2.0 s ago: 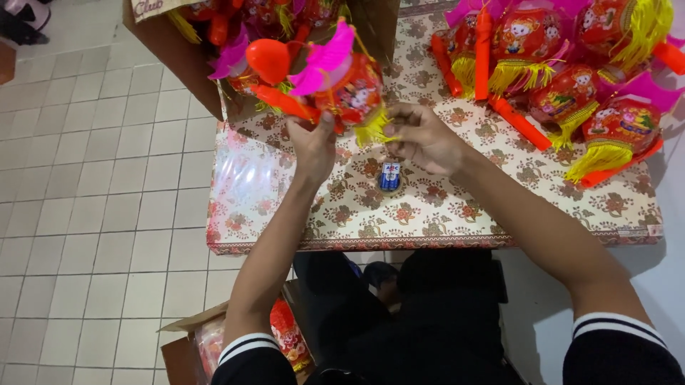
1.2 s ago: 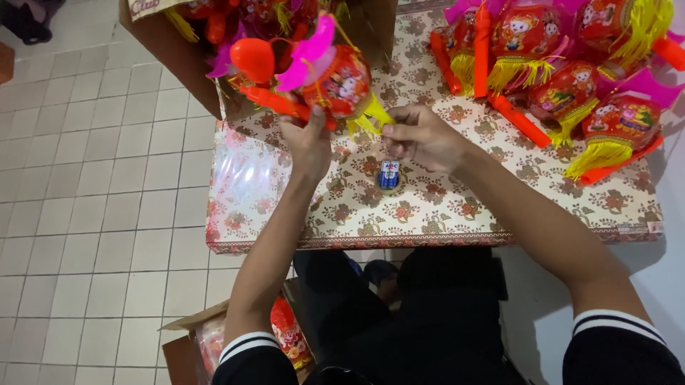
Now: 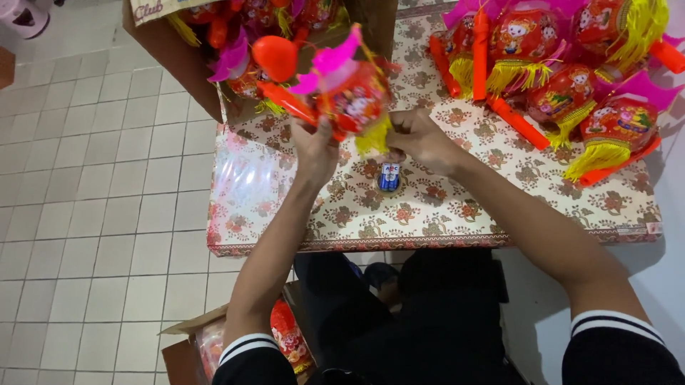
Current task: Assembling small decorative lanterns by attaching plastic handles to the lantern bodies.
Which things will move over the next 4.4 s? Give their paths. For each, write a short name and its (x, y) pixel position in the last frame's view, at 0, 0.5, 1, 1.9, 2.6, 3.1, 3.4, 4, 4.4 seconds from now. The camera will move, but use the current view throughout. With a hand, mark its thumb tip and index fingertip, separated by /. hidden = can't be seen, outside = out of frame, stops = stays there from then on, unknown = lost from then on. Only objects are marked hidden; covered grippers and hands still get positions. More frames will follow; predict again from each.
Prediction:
red lantern with pink top, yellow tassel and orange handle: (353, 94) (355, 94) (393, 84) outside outside (630, 22) stops
red lantern with pink top and yellow tassel: (247, 79) (247, 79) (247, 79) (247, 79) (247, 79) (247, 79) (247, 79) (283, 85) (293, 85)
left hand: (324, 115)/(315, 86) (334, 119)/(317, 89) (350, 94)/(354, 76) (675, 67)/(659, 52) (669, 60)/(619, 77) (413, 70)/(417, 60) (302, 70)/(291, 68) (292, 83)/(273, 93) (278, 97)/(283, 94)
right hand: (384, 140)/(376, 142) (401, 105)/(389, 80) (418, 105)/(414, 57) outside outside (482, 92)/(474, 77) (413, 103)/(429, 122) (384, 99)/(398, 122) (372, 109)/(372, 113)

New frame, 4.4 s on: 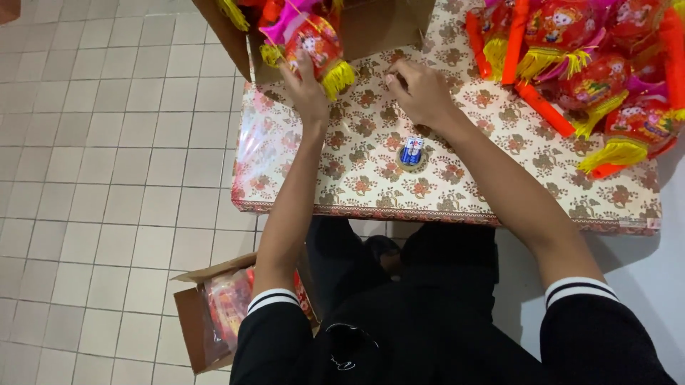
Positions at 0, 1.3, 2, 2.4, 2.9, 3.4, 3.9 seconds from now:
red lantern with pink top and yellow tassel: (314, 45) (435, 46) (357, 31) stops
orange plastic lantern handle: hidden (345, 130) (392, 97) (412, 88) (424, 90) stops
left hand: (300, 54)/(304, 52) (374, 99)/(375, 99) (366, 68)/(364, 64) (387, 80)/(377, 79) (407, 97)/(407, 84) (410, 100)/(407, 83) (413, 99)/(408, 83)
right hand: (389, 76)/(388, 80) (448, 20)/(473, 3) (417, 43)/(403, 58) (405, 93)/(403, 84) (415, 96)/(416, 83) (426, 88)/(429, 91) (423, 93)/(424, 83)

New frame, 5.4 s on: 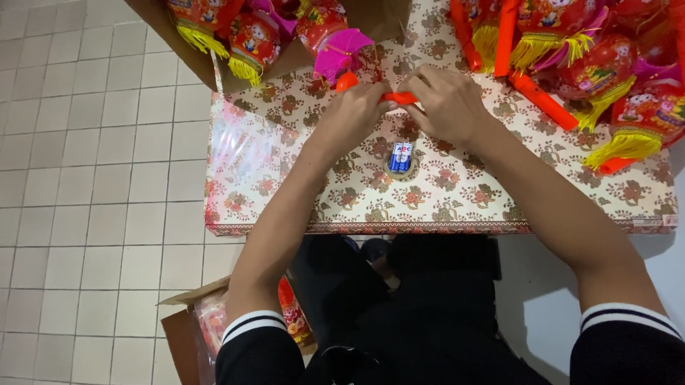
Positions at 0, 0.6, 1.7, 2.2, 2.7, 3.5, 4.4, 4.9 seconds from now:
orange plastic lantern handle: (411, 98) (408, 97) (376, 76) (379, 78) (385, 87) (393, 93) (437, 73) (425, 92)
pair of blue and white batteries: (400, 157) (400, 157) (400, 157) (408, 121) (417, 89) (424, 86) (416, 67) hidden
left hand: (395, 96)/(385, 101) (392, 97)/(388, 93) (386, 82)/(380, 58) (376, 87)/(385, 61) (388, 92)/(398, 75) (393, 100)/(408, 82) (391, 110)/(389, 98) (395, 100)/(400, 85)
right hand: (401, 99)/(405, 87) (400, 106)/(397, 85) (392, 138)/(390, 113) (412, 110)/(412, 107) (421, 82)/(427, 75) (425, 84)/(442, 83) (418, 81)/(415, 63) (411, 104)/(408, 86)

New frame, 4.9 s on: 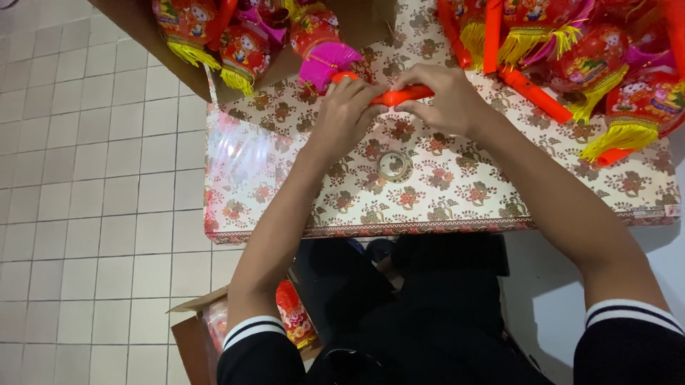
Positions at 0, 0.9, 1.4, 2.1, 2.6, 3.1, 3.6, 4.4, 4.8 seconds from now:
red lantern with pink top and yellow tassel: (317, 36) (317, 36) (317, 36) (317, 36) (317, 36) (317, 36) (317, 36) (336, 75) (343, 76)
orange plastic lantern handle: (412, 94) (412, 104) (415, 100) (409, 100) (411, 98) (409, 95) (409, 98) (417, 120) (431, 83)
left hand: (383, 104)/(387, 89) (385, 107)/(389, 98) (387, 107)/(389, 97) (386, 105)/(387, 97) (385, 104)/(384, 92) (382, 101)/(381, 90) (385, 103)/(385, 93) (402, 129)/(401, 107) (305, 76)/(316, 35)
right hand: (400, 107)/(396, 90) (406, 115)/(403, 95) (402, 113)/(402, 91) (401, 99)/(396, 93) (403, 99)/(400, 91) (401, 98)/(396, 88) (401, 103)/(394, 91) (408, 109)/(413, 131) (430, 61)/(402, 92)

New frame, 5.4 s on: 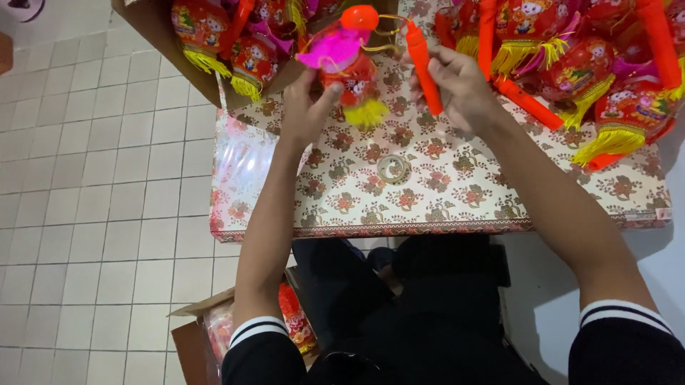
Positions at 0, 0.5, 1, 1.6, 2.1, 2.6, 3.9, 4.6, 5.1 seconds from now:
red lantern with pink top and yellow tassel: (349, 77) (361, 87) (359, 88) (319, 85) (308, 81) (299, 81) stops
orange plastic lantern handle: (424, 68) (422, 73) (420, 80) (427, 75) (416, 90) (407, 106) stops
left hand: (340, 83)/(340, 82) (340, 89)/(334, 69) (342, 86)/(334, 99) (334, 94)/(313, 68) (324, 78)/(327, 50) (376, 108)/(382, 92) (384, 105)/(384, 92) (387, 108)/(387, 96) (389, 111)/(387, 97)
right hand: (430, 63)/(408, 59) (422, 70)/(402, 72) (416, 76)/(412, 94) (421, 74)/(419, 64) (415, 90)/(408, 83) (399, 109)/(391, 101) (401, 114)/(407, 96) (401, 119)/(401, 99) (397, 117)/(396, 101)

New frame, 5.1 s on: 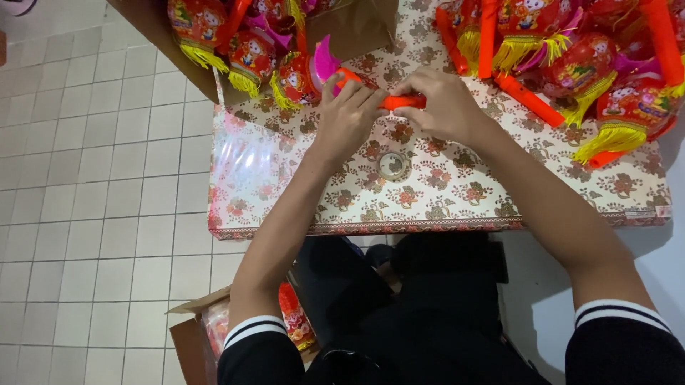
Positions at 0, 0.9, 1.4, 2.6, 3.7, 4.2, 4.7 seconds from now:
orange plastic lantern handle: (408, 103) (407, 104) (407, 102) (412, 152) (419, 140) (421, 126) (414, 104)
left hand: (389, 107)/(387, 93) (387, 109)/(381, 95) (387, 108)/(380, 97) (371, 93)/(369, 88) (370, 93)/(369, 90) (372, 95)/(370, 92) (387, 110)/(385, 98)
right hand: (397, 113)/(396, 97) (388, 110)/(389, 97) (390, 111)/(393, 96) (405, 162)/(384, 157) (403, 153)/(400, 149) (414, 167)/(390, 155) (394, 120)/(399, 100)

